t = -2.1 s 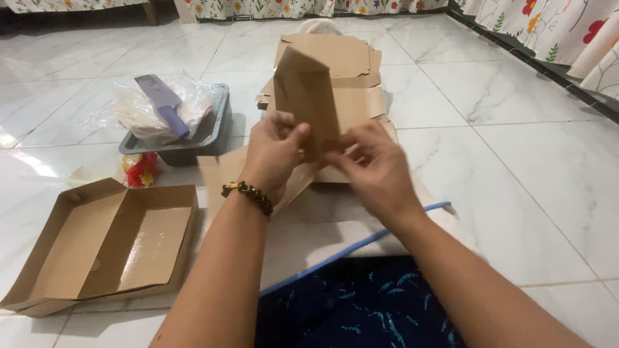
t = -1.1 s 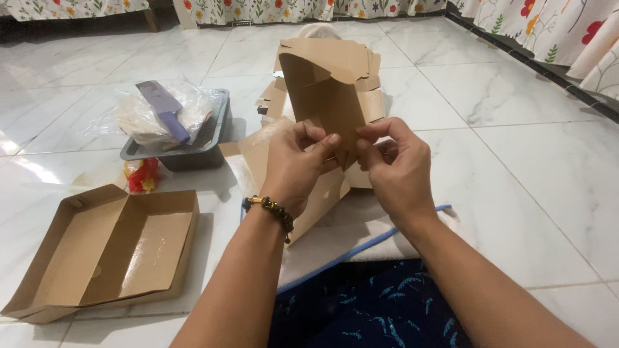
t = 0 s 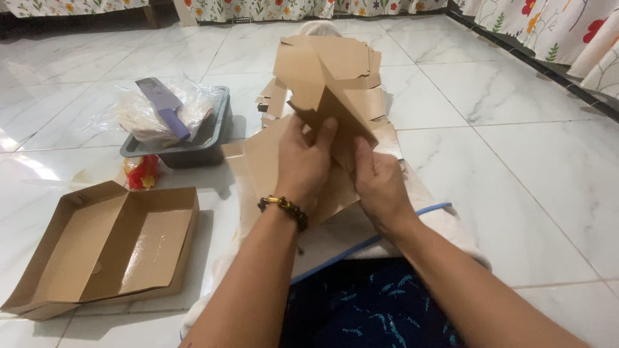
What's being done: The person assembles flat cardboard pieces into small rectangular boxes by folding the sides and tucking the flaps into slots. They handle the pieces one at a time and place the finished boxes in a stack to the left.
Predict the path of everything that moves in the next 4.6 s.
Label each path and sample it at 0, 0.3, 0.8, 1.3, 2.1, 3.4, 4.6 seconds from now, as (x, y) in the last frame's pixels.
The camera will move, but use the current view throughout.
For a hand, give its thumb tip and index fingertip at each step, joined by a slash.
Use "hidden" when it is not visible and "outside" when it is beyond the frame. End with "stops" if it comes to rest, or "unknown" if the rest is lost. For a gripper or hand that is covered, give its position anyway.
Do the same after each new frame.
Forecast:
brown cardboard clamshell box: (308, 130) (291, 134) (306, 148) (309, 145) (315, 147) (313, 141) (319, 189)
left hand: (329, 126)/(324, 115) (321, 131)/(320, 106) (340, 150)/(336, 143) (339, 148)/(335, 143) (341, 161)/(335, 159) (334, 153)/(324, 153) (271, 160)/(275, 174)
right hand: (357, 142)/(354, 182) (370, 124)/(359, 179) (355, 143)/(358, 144) (349, 143)/(364, 141) (355, 142)/(360, 122) (367, 142)/(373, 147) (426, 131)/(391, 133)

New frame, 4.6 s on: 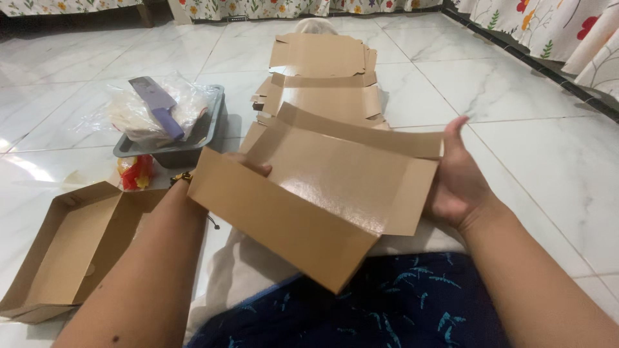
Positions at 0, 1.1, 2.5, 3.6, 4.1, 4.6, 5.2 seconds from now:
brown cardboard clamshell box: (314, 189) (309, 118) (292, 114) (284, 122) (289, 117) (284, 120) (299, 112)
left hand: (267, 161)/(270, 174) (367, 116)/(360, 124) (337, 113)/(331, 111) (338, 126)/(337, 127) (342, 124)/(346, 126) (351, 129)/(356, 135) (358, 127)/(359, 131)
right hand: (418, 129)/(384, 132) (365, 155)/(365, 124) (361, 128)/(363, 122) (351, 128)/(349, 126) (354, 133)/(355, 131) (361, 140)/(362, 140) (364, 138)/(355, 128)

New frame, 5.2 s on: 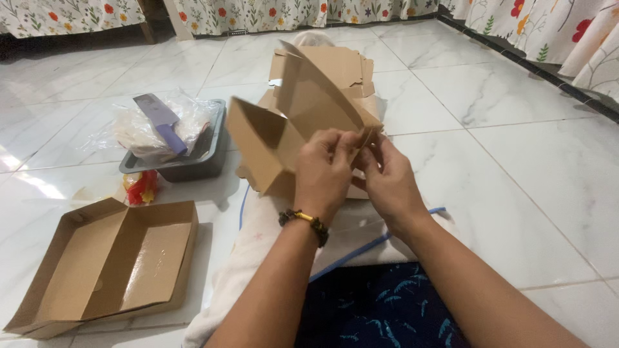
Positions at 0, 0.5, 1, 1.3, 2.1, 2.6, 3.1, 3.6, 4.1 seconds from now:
brown cardboard clamshell box: (295, 124) (297, 134) (293, 138) (294, 141) (321, 148) (324, 133) (333, 131) (327, 123) (314, 109)
left hand: (354, 137)/(355, 140) (350, 137)/(349, 133) (360, 144)/(362, 146) (360, 132)/(361, 134) (269, 199)/(269, 201) (340, 187)/(345, 182) (346, 167)/(338, 172) (347, 170)/(333, 174) (356, 165)/(346, 170)
right hand: (360, 147)/(351, 137) (346, 156)/(339, 153) (349, 169)/(346, 187) (337, 178)/(336, 184) (431, 146)/(396, 166) (375, 167)/(369, 169) (355, 174)/(350, 177) (369, 166)/(364, 168) (360, 164)/(355, 166)

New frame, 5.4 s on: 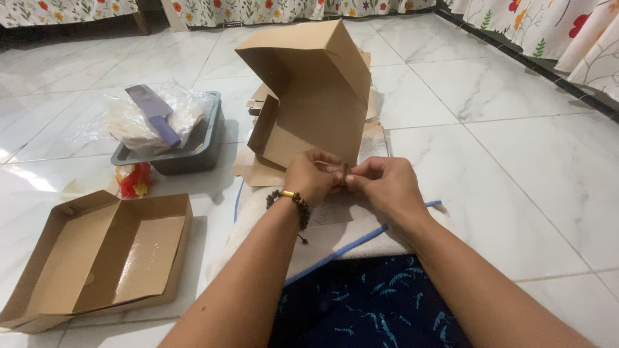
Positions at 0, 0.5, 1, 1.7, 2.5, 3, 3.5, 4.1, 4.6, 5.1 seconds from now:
brown cardboard clamshell box: (311, 104) (308, 119) (261, 119) (262, 127) (259, 138) (261, 137) (296, 121) (335, 132) (327, 140) (348, 122)
left hand: (341, 174)/(339, 165) (347, 155)/(348, 162) (350, 168)/(347, 163) (352, 175)/(346, 173) (332, 159)/(329, 158) (342, 157)/(330, 168) (345, 162)/(329, 166) (355, 214)/(347, 189) (349, 201)/(351, 197) (346, 149)/(292, 128)
right hand: (348, 179)/(346, 181) (354, 160)/(353, 167) (349, 156)/(350, 148) (344, 161)/(338, 141) (339, 159)/(328, 147) (342, 163)/(333, 157) (349, 154)/(321, 170) (384, 152)/(365, 159) (349, 169)/(363, 156) (361, 145)/(342, 151)

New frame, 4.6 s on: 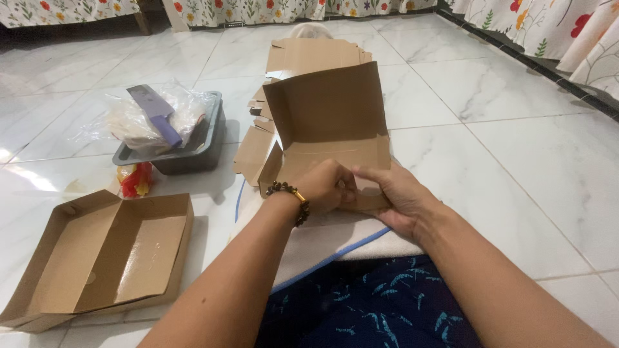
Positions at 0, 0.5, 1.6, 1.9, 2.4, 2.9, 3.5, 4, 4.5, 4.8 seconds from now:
brown cardboard clamshell box: (329, 137) (350, 120) (322, 159) (319, 158) (327, 146) (321, 152) (326, 133) (316, 151) (307, 154) (274, 152)
left hand: (350, 199)/(353, 195) (348, 147)/(294, 126) (239, 144)/(262, 146) (267, 160)/(268, 143) (250, 137)/(272, 144) (256, 127)/(287, 143) (249, 145)/(276, 142) (270, 148)/(274, 167) (286, 146)/(280, 170) (246, 150)/(236, 161)
right hand: (351, 166)/(365, 154) (362, 143)/(344, 148) (367, 144)/(363, 114) (329, 156)/(377, 116) (386, 139)/(399, 118) (360, 146)/(367, 109) (400, 133)/(373, 135) (368, 148)/(363, 133) (349, 153)/(340, 139) (302, 154)/(305, 127)

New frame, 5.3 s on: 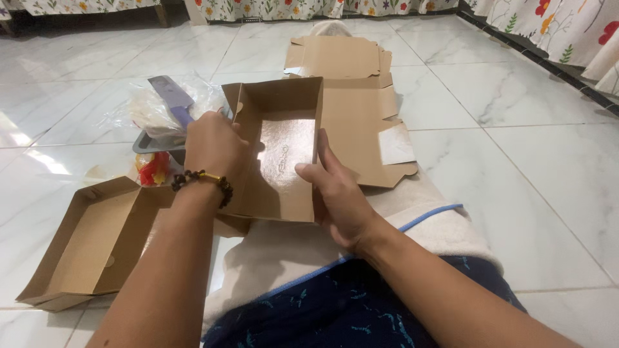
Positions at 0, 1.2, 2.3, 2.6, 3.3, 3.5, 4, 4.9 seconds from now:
brown cardboard clamshell box: (266, 155) (231, 149) (104, 224) (108, 222) (112, 237) stops
flat die-cut cardboard sheet: (348, 130) (348, 130) (348, 130) (348, 130) (348, 130) (313, 141) (323, 140) (336, 140)
left hand: (236, 128)/(228, 137) (218, 130)/(194, 87) (79, 250)/(80, 255) (90, 265)/(79, 281) (187, 182)/(173, 169) (252, 165)/(250, 163) (288, 150)/(271, 148) (289, 165)/(254, 122)
right hand: (300, 167)/(305, 124) (262, 164)/(269, 141) (184, 282)/(156, 245) (184, 287)/(165, 255) (257, 189)/(254, 155) (283, 182)/(291, 160) (308, 183)/(316, 184) (319, 155)/(311, 147)

